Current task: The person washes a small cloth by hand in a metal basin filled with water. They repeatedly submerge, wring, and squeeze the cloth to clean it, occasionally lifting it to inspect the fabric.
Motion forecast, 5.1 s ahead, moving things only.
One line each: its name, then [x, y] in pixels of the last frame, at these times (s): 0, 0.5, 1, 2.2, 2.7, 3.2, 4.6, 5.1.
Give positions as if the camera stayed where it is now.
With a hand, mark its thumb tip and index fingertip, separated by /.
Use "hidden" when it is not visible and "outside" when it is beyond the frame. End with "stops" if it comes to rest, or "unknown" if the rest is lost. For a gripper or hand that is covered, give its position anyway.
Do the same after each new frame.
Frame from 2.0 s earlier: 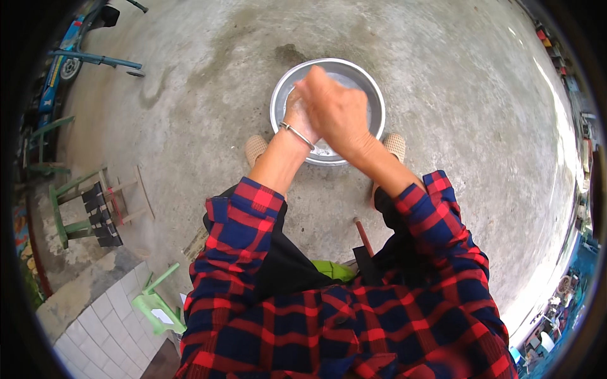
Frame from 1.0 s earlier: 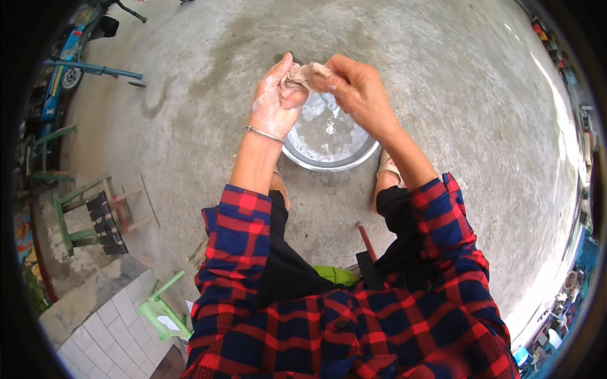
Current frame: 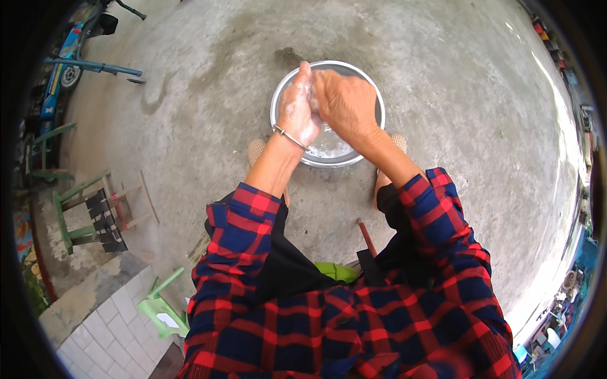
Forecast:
small beige cloth: [315, 104] [315, 108] [316, 80] [325, 90] [310, 75] [311, 92] [337, 58] [313, 96]
left hand: [302, 64]/[314, 80] [300, 61]/[314, 78] [298, 52]/[319, 70] [320, 58]/[334, 80] [278, 49]/[283, 64] [302, 69]/[315, 84] [306, 63]/[311, 65] [295, 61]/[311, 76]
right hand: [309, 85]/[323, 96] [311, 82]/[325, 92] [333, 68]/[329, 73] [334, 53]/[345, 67] [328, 68]/[330, 74] [296, 94]/[312, 97] [348, 51]/[345, 53] [301, 83]/[320, 90]

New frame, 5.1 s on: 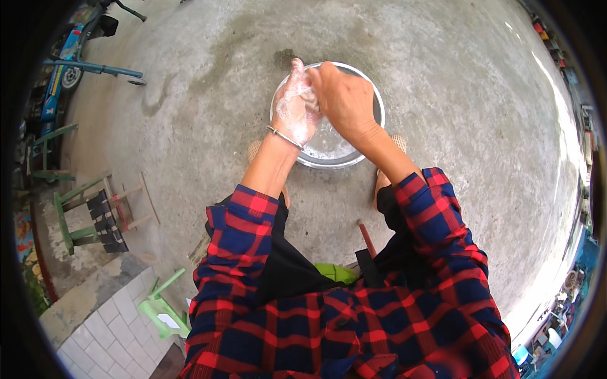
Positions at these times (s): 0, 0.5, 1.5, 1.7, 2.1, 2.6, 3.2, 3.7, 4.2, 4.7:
small beige cloth: [312, 98] [312, 81] [328, 86] [310, 87] hidden hidden [304, 88] [331, 65] [338, 66] [337, 65]
left hand: [294, 62]/[309, 78] [297, 57]/[312, 70] [303, 67]/[323, 78] [287, 57]/[303, 75] [307, 75]/[325, 79] [308, 70]/[325, 78] [283, 50]/[293, 64] [294, 63]/[299, 54] [302, 65]/[312, 60] [294, 58]/[304, 58]
right hand: [299, 84]/[319, 91] [310, 68]/[321, 69] [338, 53]/[336, 62] [325, 74]/[325, 74] [291, 100]/[310, 103] [297, 92]/[315, 92] [324, 82]/[325, 92] [355, 50]/[351, 52] [359, 47]/[351, 57] [359, 51]/[349, 58]

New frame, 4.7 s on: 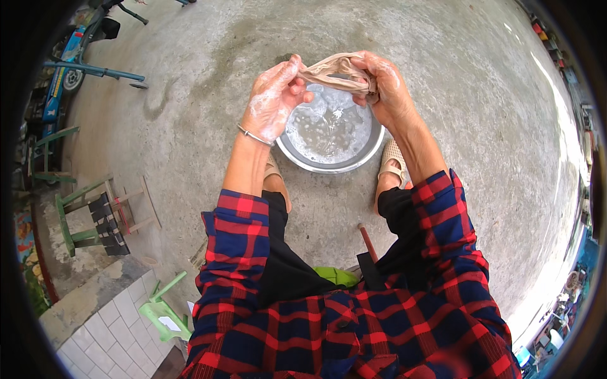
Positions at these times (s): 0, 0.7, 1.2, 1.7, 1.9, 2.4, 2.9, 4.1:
small beige cloth: [337, 71] [302, 82] [313, 98] [323, 112] [326, 117] hidden hidden [306, 86]
left hand: [294, 65]/[305, 65] [269, 54]/[285, 72] [304, 72]/[319, 89] [311, 79]/[329, 90] [310, 76]/[325, 89] [307, 74]/[323, 83] [303, 77]/[314, 94] [289, 58]/[301, 67]
right hand: [359, 58]/[349, 65] [325, 84]/[326, 86] [297, 102]/[311, 91] [305, 98]/[319, 94] [315, 96]/[324, 87] [318, 97]/[328, 92] [312, 104]/[319, 95] [322, 79]/[324, 78]

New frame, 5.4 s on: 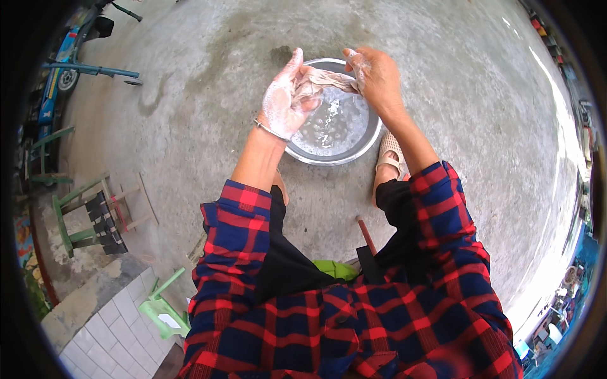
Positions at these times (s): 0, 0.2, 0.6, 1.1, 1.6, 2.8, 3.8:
small beige cloth: [323, 81] [310, 80] [333, 62] [316, 68] [309, 72] [322, 107] [320, 112]
left hand: [296, 54]/[312, 73] [298, 54]/[311, 66] [289, 64]/[299, 58] [294, 56]/[312, 60] [283, 51]/[298, 58] [303, 69]/[320, 83] [298, 67]/[317, 81]
right hand: [344, 53]/[352, 68] [331, 65]/[329, 68] [352, 62]/[340, 54] [341, 70]/[330, 65] [327, 56]/[325, 68] [305, 78]/[318, 84] [307, 80]/[323, 89]

